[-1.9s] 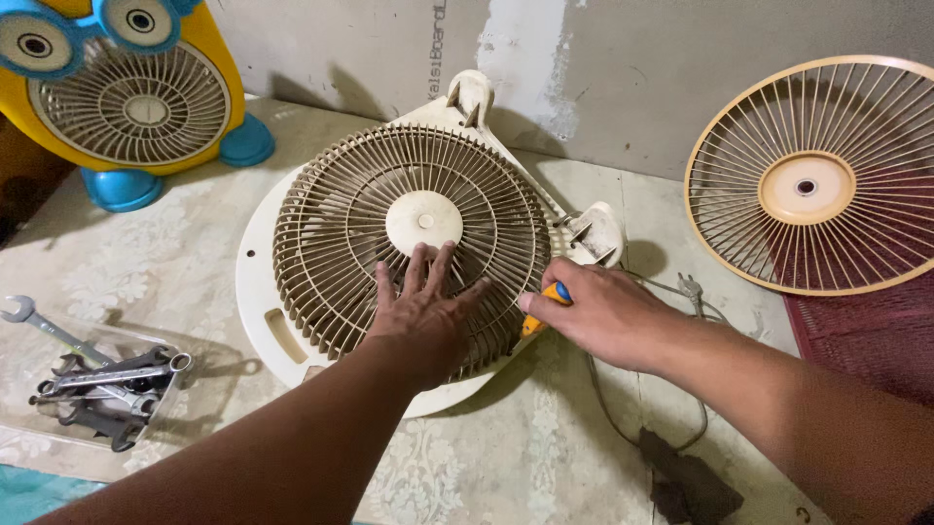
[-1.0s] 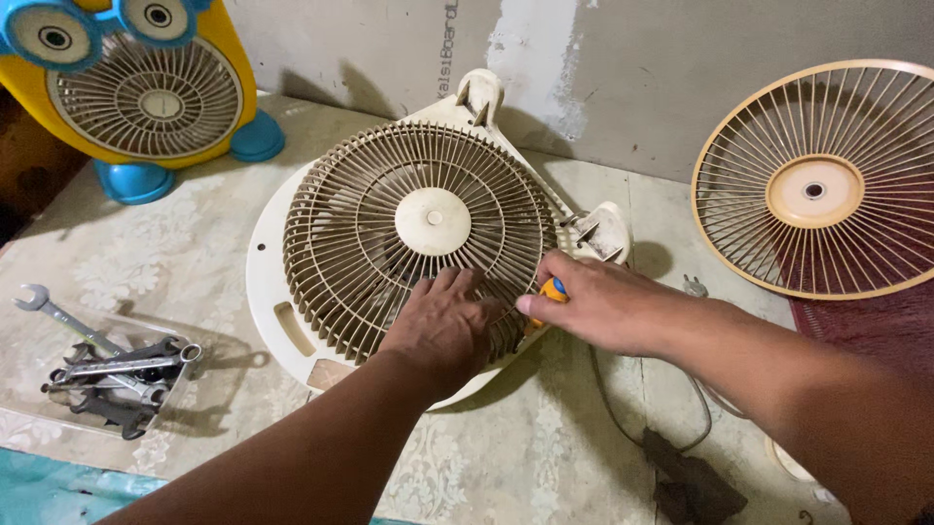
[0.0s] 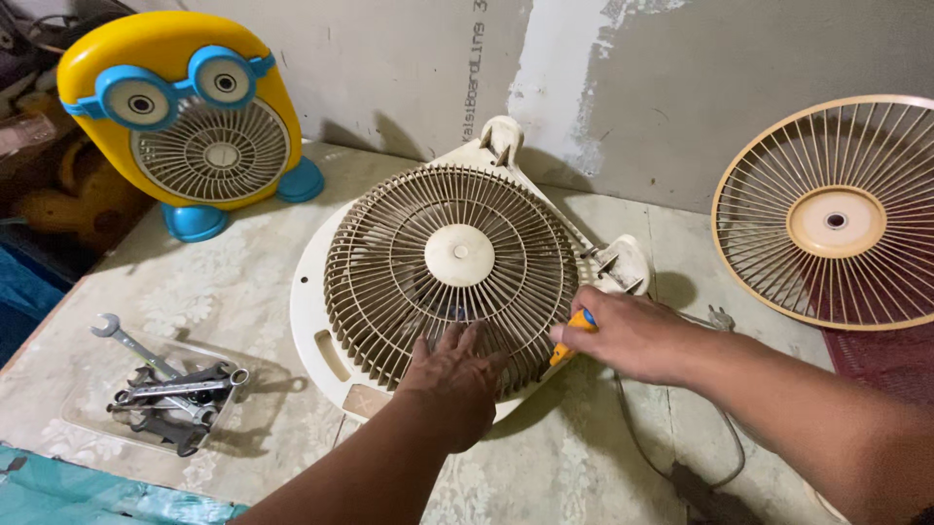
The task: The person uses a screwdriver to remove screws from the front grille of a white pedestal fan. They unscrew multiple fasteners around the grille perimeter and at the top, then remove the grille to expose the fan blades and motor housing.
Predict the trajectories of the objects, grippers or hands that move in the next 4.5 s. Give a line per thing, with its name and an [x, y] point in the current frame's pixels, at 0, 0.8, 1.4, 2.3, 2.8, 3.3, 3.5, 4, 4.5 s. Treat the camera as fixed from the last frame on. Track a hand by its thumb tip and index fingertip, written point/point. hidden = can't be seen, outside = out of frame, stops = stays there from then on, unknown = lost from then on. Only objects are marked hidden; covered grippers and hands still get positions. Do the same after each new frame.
orange and blue screwdriver: [572, 334] [566, 341] [576, 341] [570, 341] [570, 336] [576, 336] [575, 345] [580, 335] [599, 324]
left hand: [493, 397]/[505, 347] [476, 400]/[497, 343] [469, 394]/[493, 341] [470, 393]/[496, 337] [467, 396]/[495, 337] [467, 401]/[496, 340] [466, 403]/[498, 336] [461, 412]/[498, 338] [469, 397]/[498, 335]
right hand: [560, 333]/[587, 319] [555, 341]/[574, 320] [572, 344]/[582, 324] [563, 345]/[582, 327] [551, 340]/[574, 314] [573, 347]/[567, 325] [579, 331]/[607, 328] [569, 337]/[584, 315] [582, 326]/[602, 304]

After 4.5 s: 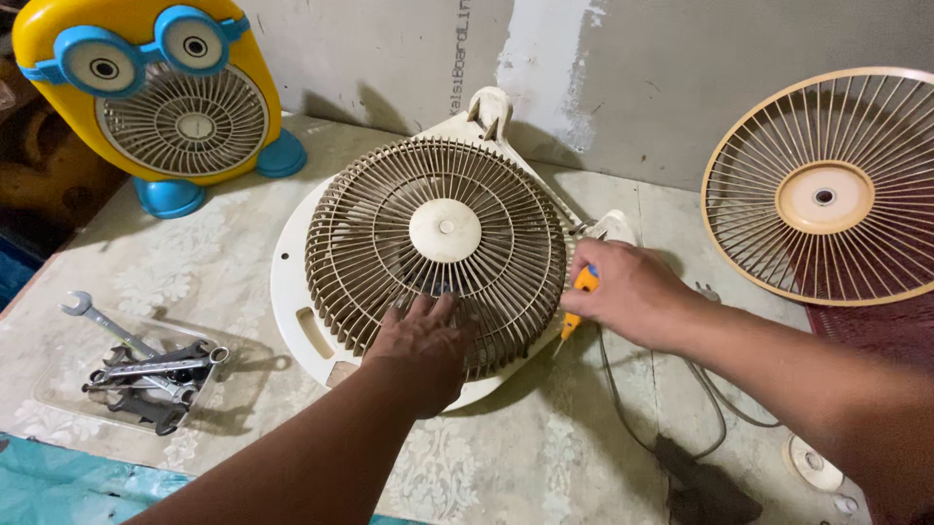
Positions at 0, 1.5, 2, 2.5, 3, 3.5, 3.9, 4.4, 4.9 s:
orange and blue screwdriver: [579, 298] [549, 309] [544, 277] [539, 283] [542, 288] [544, 296] [543, 296] [542, 304] [541, 306]
left hand: [449, 372]/[479, 311] [526, 339]/[515, 318] [509, 311]/[502, 299] [490, 329]/[485, 303] [494, 334]/[486, 310] [496, 327]/[497, 304] [495, 335]/[493, 304] [497, 338]/[492, 309] [496, 345]/[495, 303]
right hand: [562, 300]/[582, 278] [557, 283]/[567, 278] [549, 347]/[543, 348] [538, 351]/[537, 347] [539, 356]/[534, 354] [572, 367]/[557, 344] [567, 367]/[557, 345] [565, 358]/[557, 349] [552, 355]/[541, 353]

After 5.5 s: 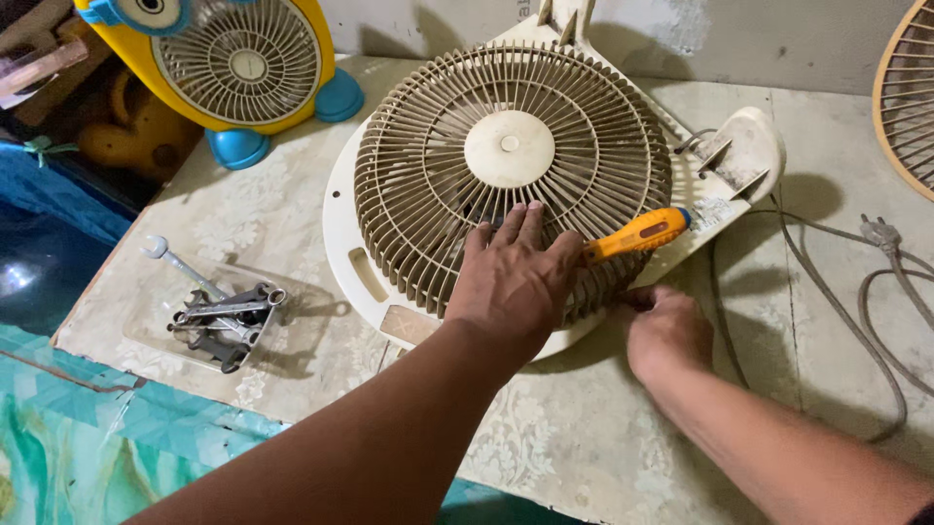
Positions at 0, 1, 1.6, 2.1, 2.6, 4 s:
orange and blue screwdriver: [636, 235] [637, 234] [637, 239] [640, 251] [635, 254] [626, 260]
left hand: [567, 271]/[568, 244] [565, 279]/[566, 244] [566, 276]/[563, 249] [564, 282]/[567, 255] [557, 288]/[566, 257] [550, 281]/[555, 261]
right hand: [645, 312]/[634, 305] [646, 316]/[633, 316] [658, 318]/[653, 283] [641, 325]/[637, 302] [644, 317]/[655, 290] [647, 341]/[666, 304]

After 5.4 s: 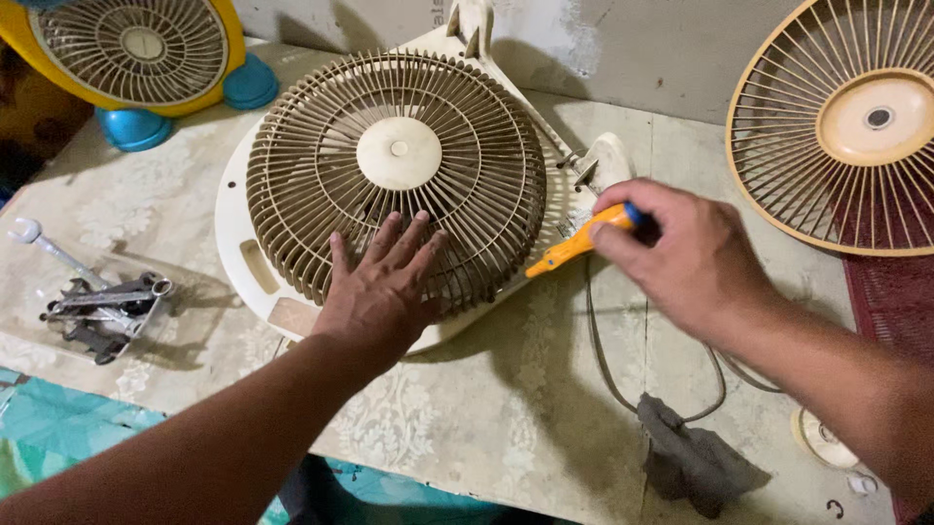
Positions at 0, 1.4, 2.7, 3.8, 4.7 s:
orange and blue screwdriver: [581, 241] [522, 272] [505, 256] [509, 268] [500, 262]
left hand: [447, 313]/[443, 235] [439, 308]/[431, 225] [463, 364]/[457, 346] [476, 362]/[469, 314] [498, 345]/[475, 310]
right hand: [604, 233]/[606, 223] [529, 286]/[527, 249] [496, 264]/[522, 240] [503, 266]/[524, 251] [492, 276]/[501, 243]

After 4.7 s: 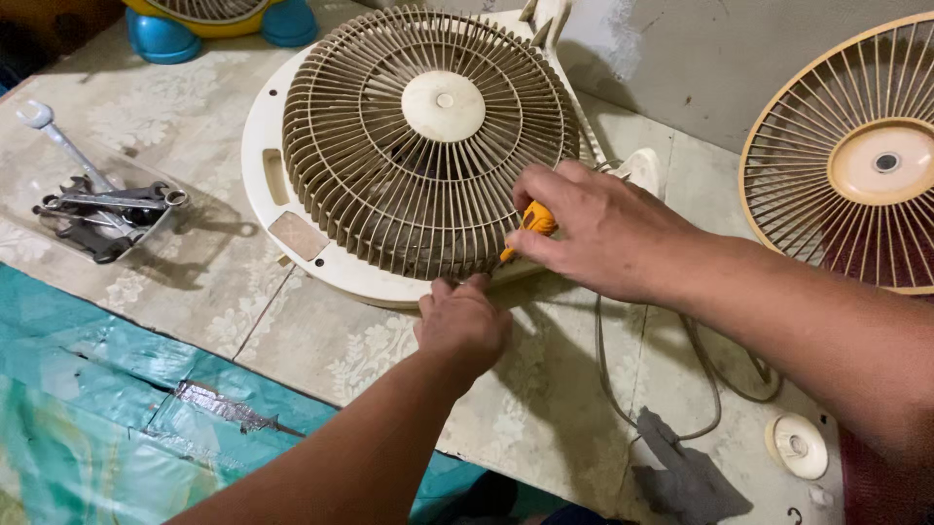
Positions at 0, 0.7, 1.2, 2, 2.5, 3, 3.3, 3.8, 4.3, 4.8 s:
left hand: [502, 317]/[480, 283] [483, 298]/[490, 278] [475, 287]/[489, 279] [455, 289]/[491, 278] [452, 288]/[491, 278] [449, 285]/[493, 273] [442, 285]/[489, 270] [448, 292]/[487, 279] [423, 300]/[488, 281] [417, 296]/[482, 274]
right hand: [518, 239]/[529, 210] [510, 224]/[529, 197] [502, 219]/[532, 201] [521, 205]/[552, 195] [522, 216]/[544, 189] [522, 207]/[549, 191] [523, 196]/[555, 183] [516, 209]/[546, 198] stops

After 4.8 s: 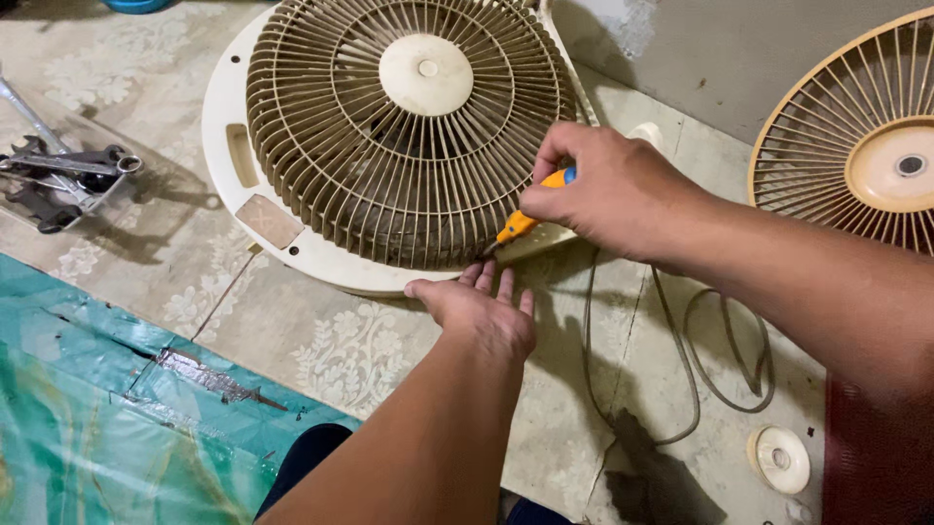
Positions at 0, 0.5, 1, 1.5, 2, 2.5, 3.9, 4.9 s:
orange and blue screwdriver: [530, 209] [535, 210] [528, 206] [513, 199] [516, 192] [513, 194] [501, 202] [528, 203]
left hand: [404, 287]/[476, 267] [400, 293]/[476, 271] [403, 287]/[474, 268] [403, 291]/[472, 269] [404, 291]/[474, 266] [398, 296]/[472, 275] [389, 304]/[468, 279] [419, 285]/[461, 271]
right hand: [523, 205]/[546, 192] [532, 194]/[553, 193] [504, 208]/[521, 181] [501, 200]/[526, 174] [490, 175]/[527, 188] [502, 186]/[541, 174] [484, 196]/[511, 180] [523, 197]/[547, 182]

